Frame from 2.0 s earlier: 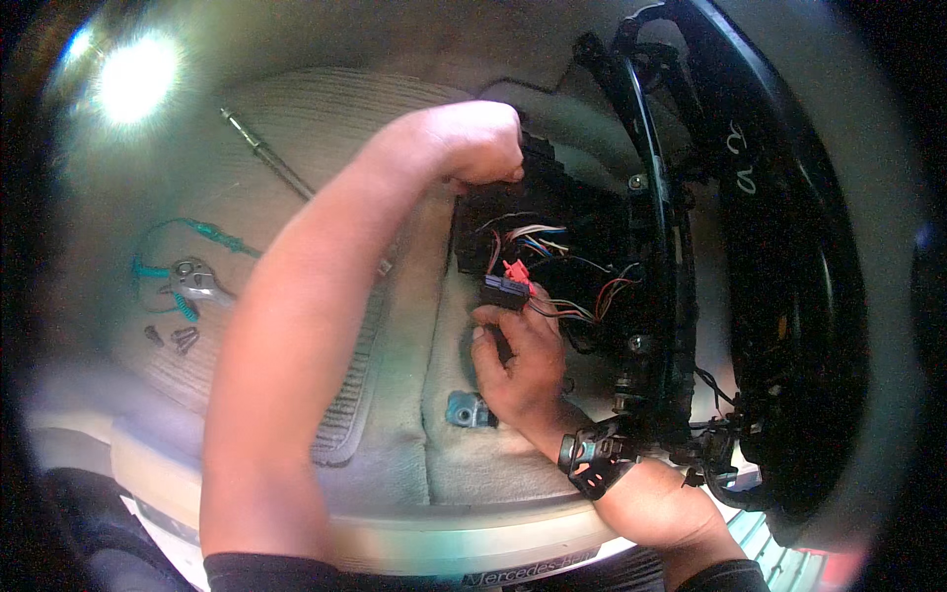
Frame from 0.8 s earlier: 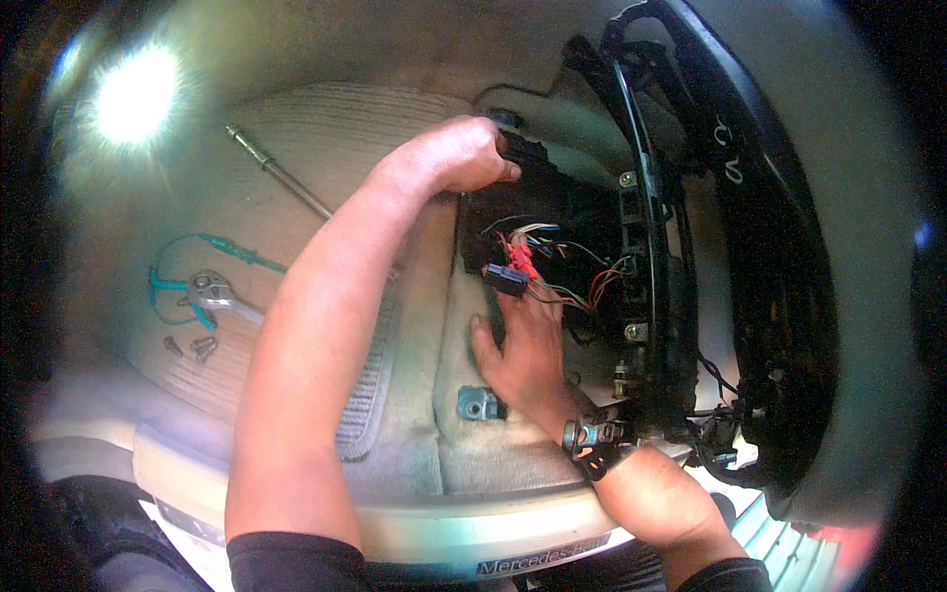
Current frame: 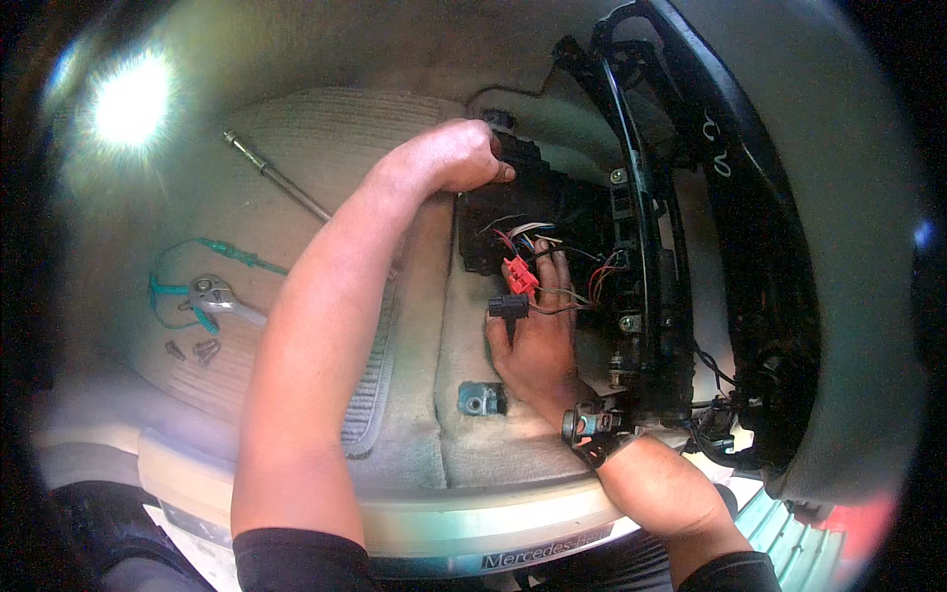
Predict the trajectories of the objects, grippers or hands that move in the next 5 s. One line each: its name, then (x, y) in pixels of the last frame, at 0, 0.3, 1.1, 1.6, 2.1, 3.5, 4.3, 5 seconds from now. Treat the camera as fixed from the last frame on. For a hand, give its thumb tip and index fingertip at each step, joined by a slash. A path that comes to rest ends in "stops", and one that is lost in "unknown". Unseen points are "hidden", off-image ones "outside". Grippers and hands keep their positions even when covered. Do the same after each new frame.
black control module box: (511, 204) (508, 205) (527, 185) (554, 177) (566, 180) (551, 184) (548, 180) (535, 157)
red wiring connector: (519, 275) (518, 276) (514, 272) (520, 274) (536, 262) (533, 273) (532, 271) (537, 265)
black wiring connector: (507, 305) (507, 308) (502, 303) (506, 305) (512, 301) (501, 282) (501, 281) (517, 274)
left hand: (513, 178)/(484, 165) (515, 183)/(483, 164) (539, 170)/(519, 179) (530, 212)/(541, 197) (538, 210)/(541, 200) (536, 218)/(539, 201) (534, 215)/(535, 202) (548, 219)/(548, 208)

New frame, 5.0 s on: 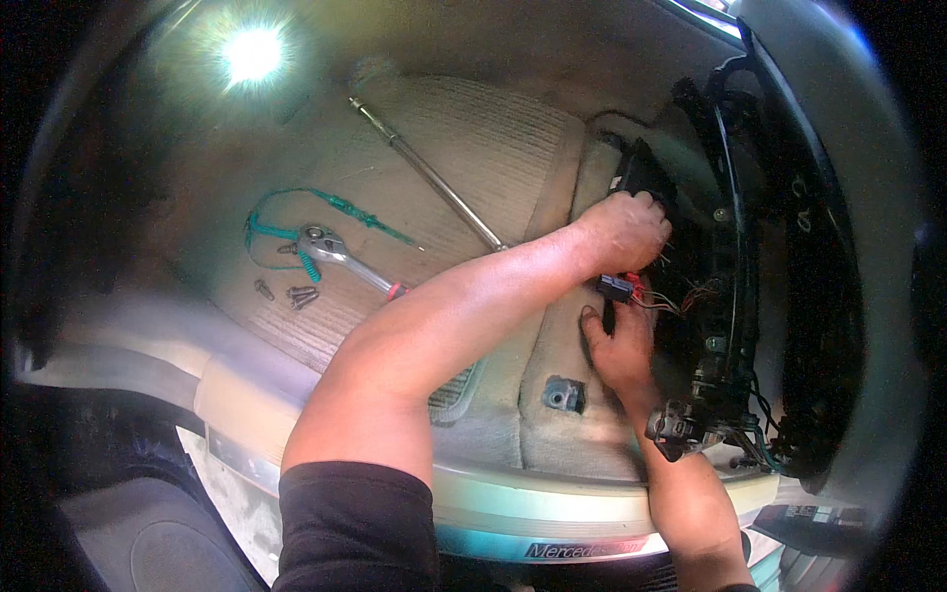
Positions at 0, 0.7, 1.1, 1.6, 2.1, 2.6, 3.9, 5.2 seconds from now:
long chrome socket extension bar: (429, 172) (428, 175) (451, 153) (724, 157) (713, 114) (723, 145) (686, 119) (416, 88)
black control module box: (648, 185) (658, 211) stops
black wiring connector: (616, 289) (597, 285) (600, 291) (596, 283) hidden hidden hidden (600, 284)
left hand: (650, 244)/(651, 234) (401, 122)/(411, 118) (378, 125)/(392, 107) (603, 86)/(649, 61) (741, 216)/(734, 206) (746, 233)/(741, 221) (723, 224)/(725, 207) (359, 82)/(365, 74)
right hand: (591, 313)/(604, 275) (580, 312)/(619, 259) (576, 318)/(610, 268) (574, 311)/(619, 260) (568, 313)/(604, 275) (566, 312)/(584, 279) (574, 313)/(596, 276) (578, 313)/(607, 264)

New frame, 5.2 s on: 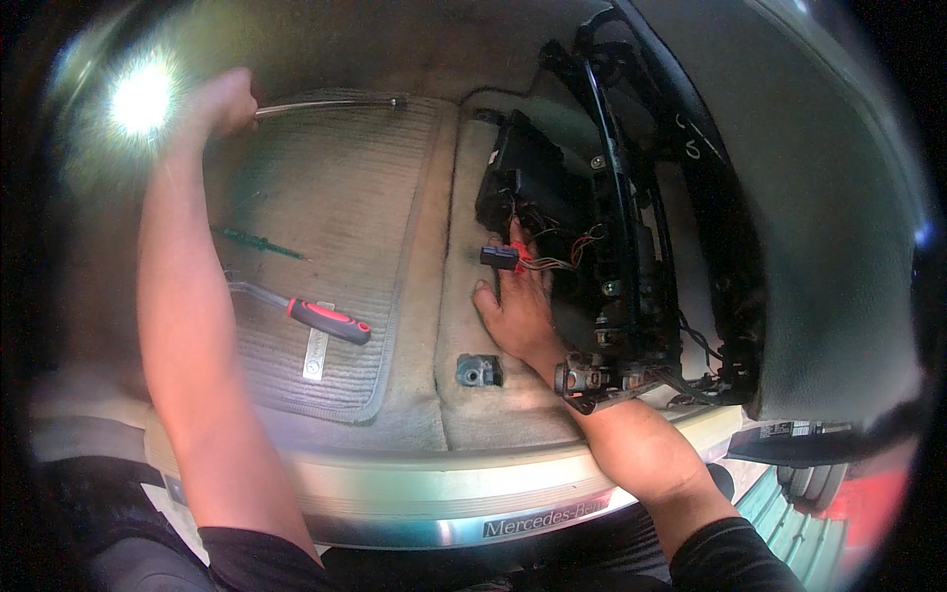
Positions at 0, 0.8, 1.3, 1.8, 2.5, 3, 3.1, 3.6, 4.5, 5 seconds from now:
long chrome socket extension bar: (289, 107) (490, 42) (488, 75) (299, 146) (298, 163) stops
black control module box: (521, 175) (521, 175) (521, 175) (521, 175) (526, 193) (545, 186) (540, 184) (534, 164) stops
black wiring connector: (499, 256) (498, 256) (497, 256) (504, 261) (515, 280) (509, 279) (503, 281) (504, 275) (501, 266) (501, 266)
left hand: (241, 111)/(247, 102) (567, 161)/(573, 155) (390, 57)/(433, 33) (276, 137)/(275, 135) (534, 163)/(543, 155) (533, 160)/(535, 154) (529, 175)/(533, 169) (509, 214)/(519, 199) (527, 215)/(532, 201) (521, 218)/(526, 207)
right hand: (483, 289)/(502, 236) (484, 291)/(504, 244) (481, 288)/(503, 233) (486, 296)/(480, 257) (497, 294)/(487, 277) (491, 300)/(487, 282) (489, 303)/(485, 283) (473, 306)/(475, 272) (475, 304)/(489, 263) (471, 311)/(483, 264)

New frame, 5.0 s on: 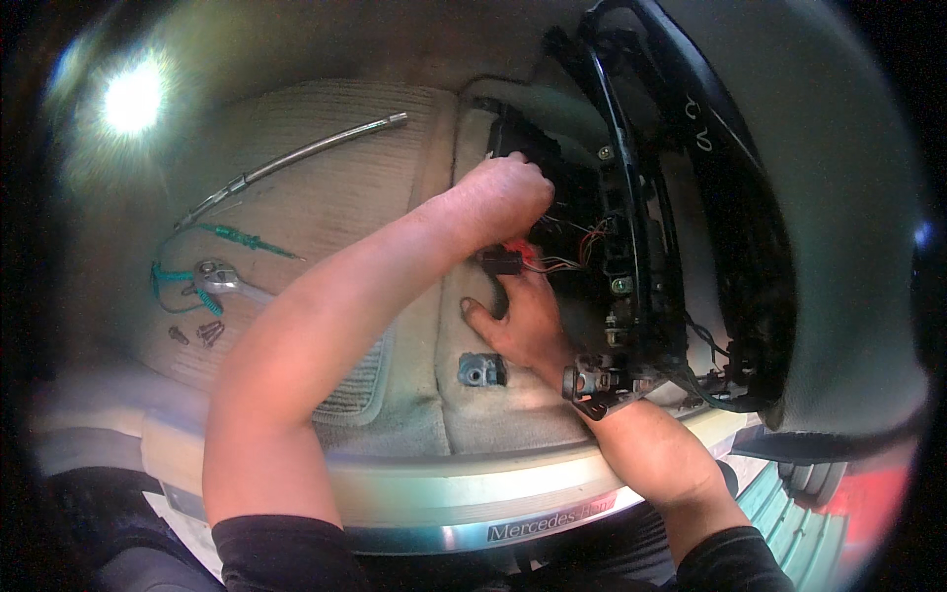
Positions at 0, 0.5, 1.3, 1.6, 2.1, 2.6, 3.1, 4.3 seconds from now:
left hand: (522, 210)/(526, 199) (529, 217)/(528, 205) (517, 209)/(513, 204) (513, 216)/(508, 206) (524, 212)/(528, 187) (542, 190)/(551, 159) (517, 214)/(522, 199) (515, 213)/(522, 193)

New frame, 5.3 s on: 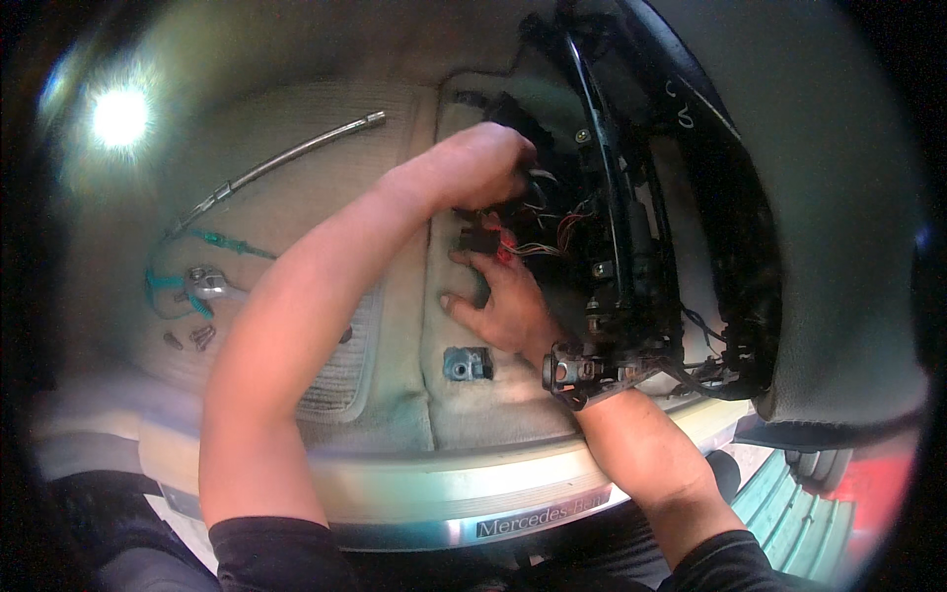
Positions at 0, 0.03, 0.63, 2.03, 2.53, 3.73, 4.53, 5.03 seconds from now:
black control module box: (533, 154) (531, 154) (530, 153) (508, 139) (508, 139) (524, 159) stops
black wiring connector: (479, 240) (479, 238) (476, 252) (504, 247) (506, 244) (479, 244) stops
left hand: (512, 187)/(523, 167) (508, 178)/(519, 158) (505, 187)/(514, 170) (536, 213)/(522, 210) (544, 203)/(534, 207) (523, 183)/(512, 165) (535, 181)/(512, 179) (535, 174)/(503, 186)
right hand: (451, 297)/(463, 253) (450, 297)/(463, 252) (449, 298)/(461, 251) (534, 232)/(534, 207) (536, 229)/(531, 210) (498, 262)/(496, 239) (503, 255)/(503, 220) (502, 256)/(503, 222)

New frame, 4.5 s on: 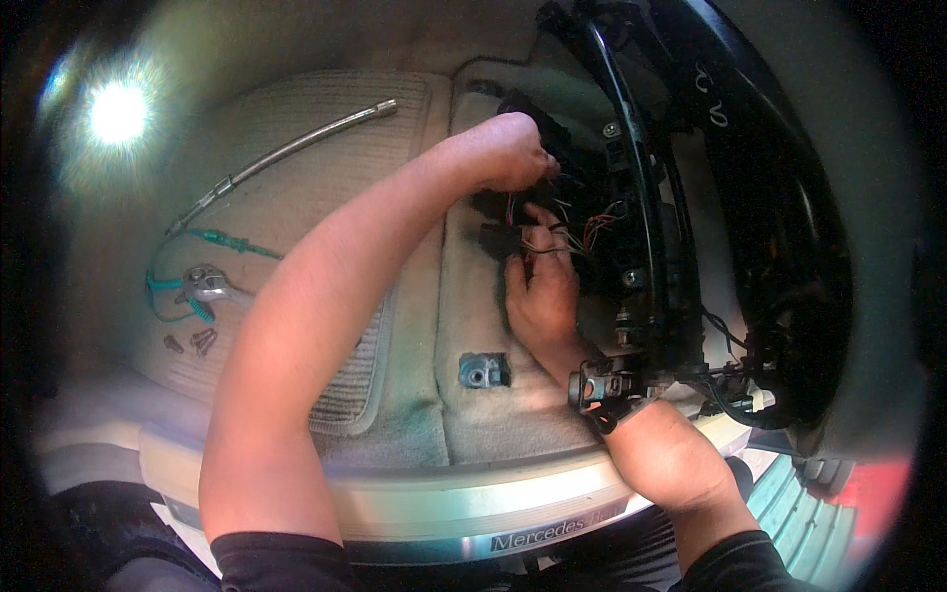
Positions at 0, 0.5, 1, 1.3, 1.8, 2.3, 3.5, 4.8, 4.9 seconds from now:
left hand: (553, 175)/(529, 172) (554, 168)/(520, 180) (549, 160)/(519, 174) (546, 159)/(521, 168) (546, 205)/(524, 179) (535, 194)/(532, 175) stops
right hand: (520, 254)/(520, 217) (519, 255)/(520, 219) (520, 255)/(517, 228) (519, 258)/(516, 232) (517, 262)/(514, 231) (519, 260)/(517, 232) stops

